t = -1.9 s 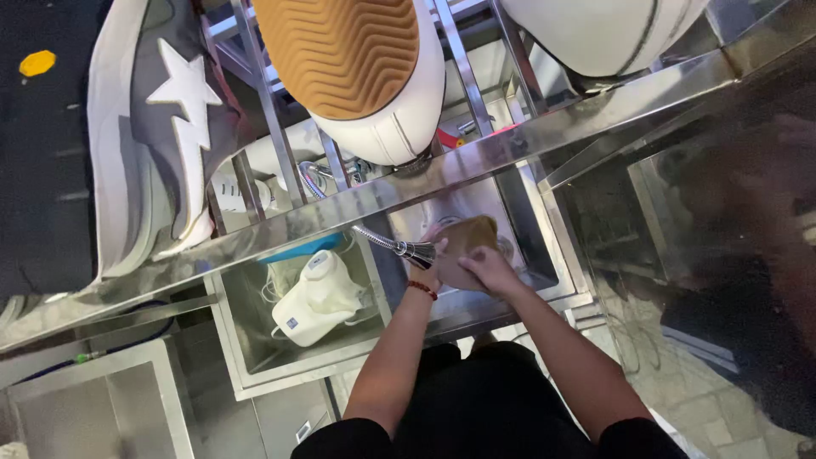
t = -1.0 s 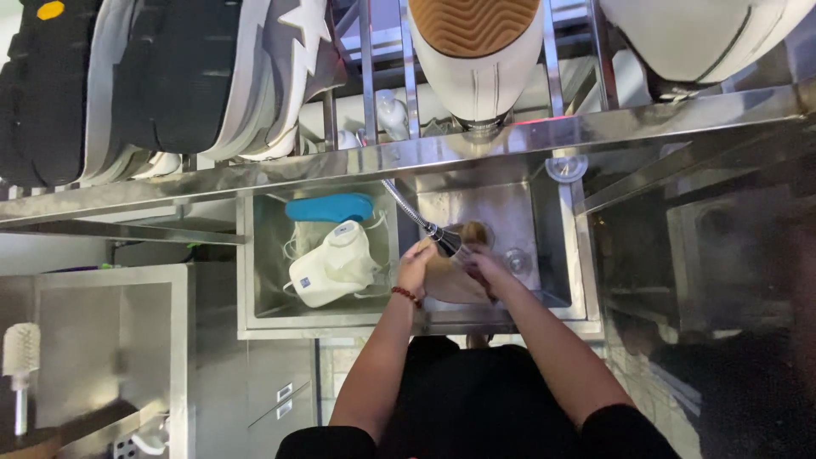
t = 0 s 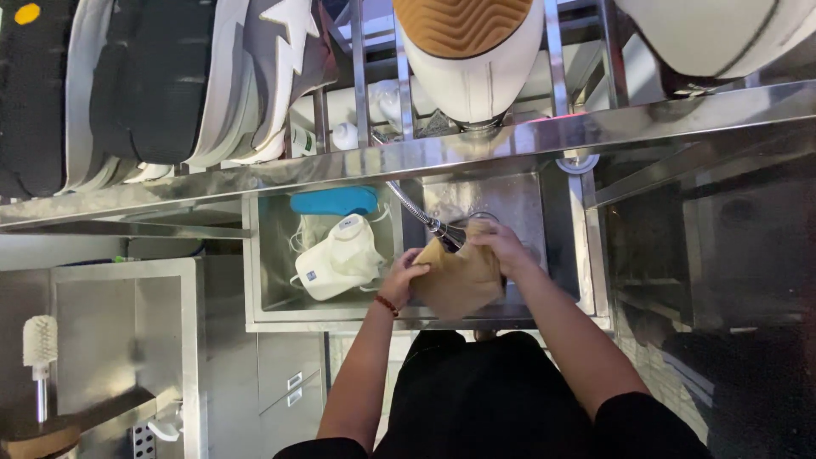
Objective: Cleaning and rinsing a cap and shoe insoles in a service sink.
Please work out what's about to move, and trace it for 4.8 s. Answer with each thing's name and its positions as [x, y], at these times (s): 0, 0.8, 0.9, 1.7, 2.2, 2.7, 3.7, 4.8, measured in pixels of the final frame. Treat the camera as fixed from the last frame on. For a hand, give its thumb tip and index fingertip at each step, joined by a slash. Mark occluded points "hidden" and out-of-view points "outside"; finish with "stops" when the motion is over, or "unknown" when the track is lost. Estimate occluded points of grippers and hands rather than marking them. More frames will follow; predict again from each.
tan baseball cap: [459, 273] [442, 272] [440, 270] [438, 263] [470, 266] [473, 244] [474, 261] [479, 252]
left hand: [427, 267]/[431, 251] [403, 267]/[409, 258] [403, 265]/[408, 255] [410, 273]/[406, 273] [456, 270]/[457, 256] [470, 247]/[467, 243] [461, 238]/[469, 237] [436, 248]/[434, 248]
right hand: [472, 239]/[468, 225] [488, 239]/[484, 242] [500, 228]/[496, 223] [475, 234]/[469, 234] [473, 244]/[468, 243] [475, 267]/[468, 259] [485, 254]/[480, 246] [516, 253]/[512, 253]

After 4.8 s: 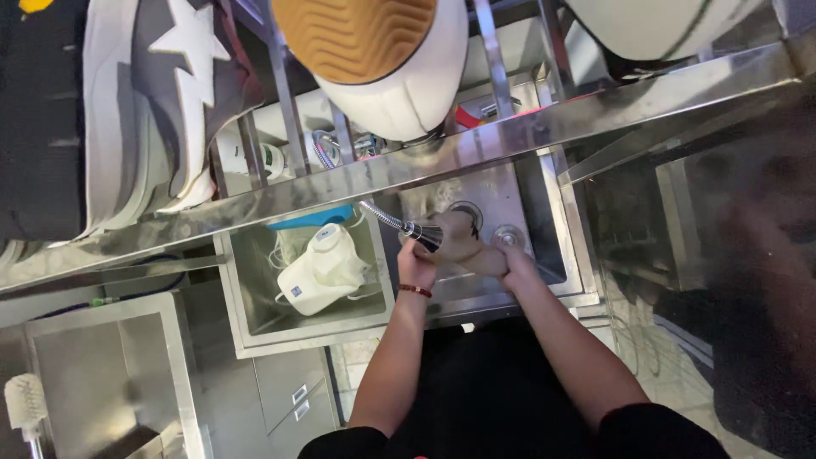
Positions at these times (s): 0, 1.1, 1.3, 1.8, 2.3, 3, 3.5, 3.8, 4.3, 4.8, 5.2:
tan baseball cap: [462, 244] [446, 221] [442, 224] [451, 225] [463, 245] [465, 257] [467, 263] [467, 259] [457, 263] [450, 253] [461, 256]
left hand: [417, 245]/[416, 246] [431, 237]/[441, 227] [429, 246]/[439, 236] [442, 243]/[448, 236] [414, 248]/[434, 249] [452, 247]/[455, 244] [455, 243]/[451, 237] [451, 229]/[440, 215] [414, 240]/[416, 233] [401, 235]/[406, 232] [424, 245]/[430, 243]
right hand: [498, 239]/[495, 239] [460, 240]/[471, 226] [453, 239]/[455, 230] [446, 231]/[476, 210] [483, 227]/[469, 232] [488, 240]/[461, 243] [454, 247]/[447, 232] [431, 234]/[428, 235] [417, 268]/[415, 241] [491, 219]/[461, 221] [496, 230]/[472, 227]

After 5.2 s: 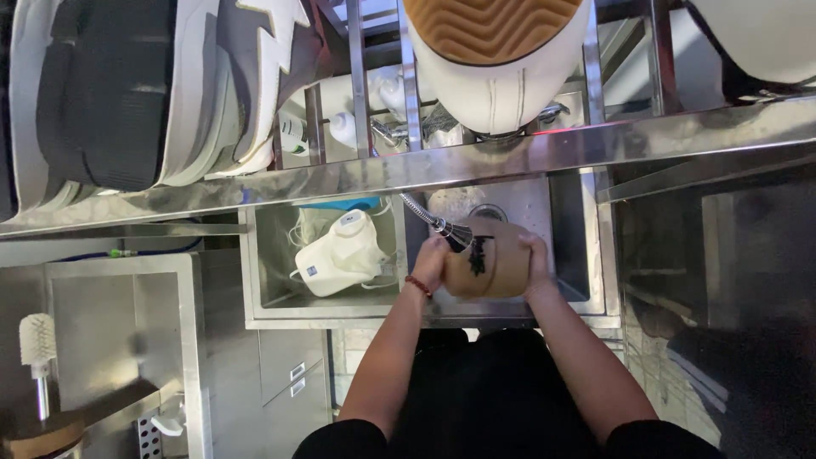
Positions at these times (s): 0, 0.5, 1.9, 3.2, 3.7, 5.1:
tan baseball cap: [486, 258] [497, 250] [465, 272] [467, 261] [506, 260] [461, 271]
left hand: [449, 242]/[455, 241] [458, 236]/[460, 233] [437, 248]/[448, 248] [441, 250]/[445, 244] [452, 246]/[471, 249] [440, 246]/[434, 242]
right hand: [526, 236]/[500, 230] [529, 247]/[511, 240] [491, 230]/[496, 242] [462, 284]/[467, 278] [469, 308]/[471, 284] [466, 229]/[461, 228]

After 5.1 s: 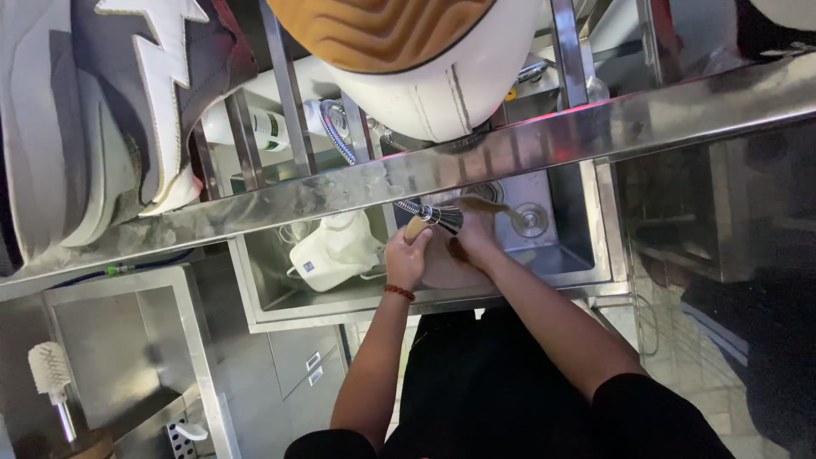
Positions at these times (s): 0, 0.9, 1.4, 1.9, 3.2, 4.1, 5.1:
tan baseball cap: [453, 252] [485, 242] [493, 234] [480, 227] [472, 228] [432, 245] [402, 257]
left hand: [428, 230]/[422, 226] [454, 221]/[454, 215] [470, 249]/[475, 214] [449, 235]/[450, 234] [435, 231]/[442, 222] [375, 252]/[380, 255] [346, 274]/[352, 276]
right hand: [455, 208]/[449, 207] [489, 219]/[491, 217] [508, 197]/[499, 196] [490, 199]/[489, 190] [477, 190]/[485, 177] [472, 221]/[469, 218] [462, 214]/[465, 221]

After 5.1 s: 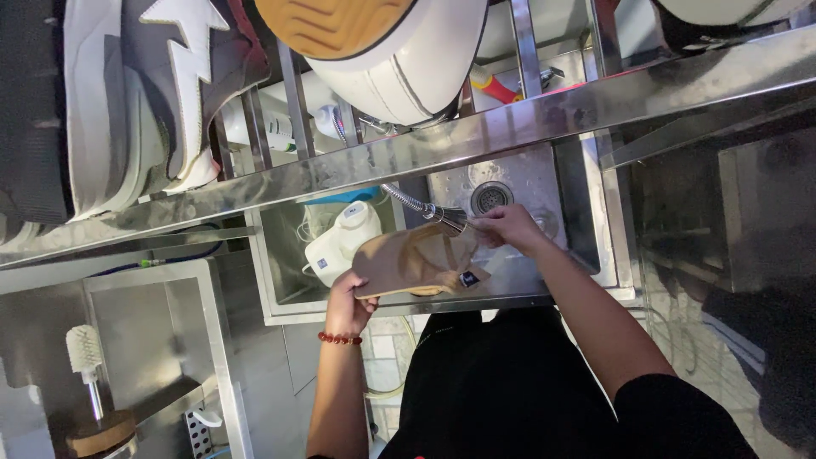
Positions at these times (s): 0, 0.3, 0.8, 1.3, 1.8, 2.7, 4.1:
tan baseball cap: [414, 261] [400, 269] [433, 243] [444, 239] [425, 260] [415, 254] [482, 220]
left hand: [360, 276]/[366, 278] [343, 286]/[355, 279] [414, 271]/[406, 256] [425, 275]/[414, 264] [397, 297]/[390, 287] [388, 294]/[379, 286] [466, 255]/[462, 238]
right hand: [474, 221]/[477, 228] [477, 221]/[477, 230] [493, 228]/[484, 252] [479, 218]/[478, 209] [481, 219]/[476, 217] [490, 205]/[480, 202] [498, 238]/[498, 219]

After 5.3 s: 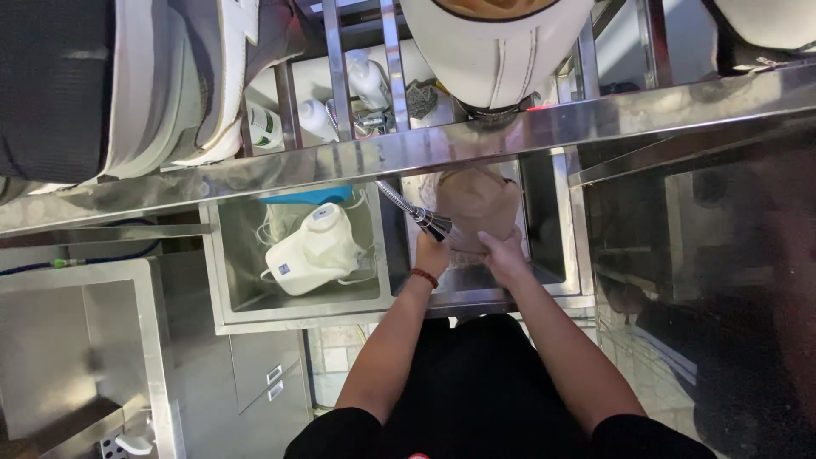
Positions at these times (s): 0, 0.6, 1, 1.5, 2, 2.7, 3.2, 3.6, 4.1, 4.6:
tan baseball cap: [476, 212] [464, 206] [459, 221] [465, 225] [437, 250] [438, 262] [438, 252] [433, 247] [445, 253] [457, 259]
left hand: [441, 237]/[446, 225] [457, 239]/[459, 232] [419, 228]/[437, 221] [415, 230]/[439, 222] [399, 226]/[414, 219] [413, 226]/[434, 220] [413, 237]/[426, 233] [397, 241]/[417, 225] [407, 226]/[408, 235] [447, 222]/[444, 222]
right hand: [481, 232]/[497, 217] [461, 250]/[470, 215] [430, 256]/[433, 248] [440, 241]/[444, 217] [432, 232]/[434, 208] [424, 236]/[437, 207] [454, 199]/[447, 198] [464, 217]/[448, 218] [458, 218]/[454, 214] [454, 233]/[447, 218]

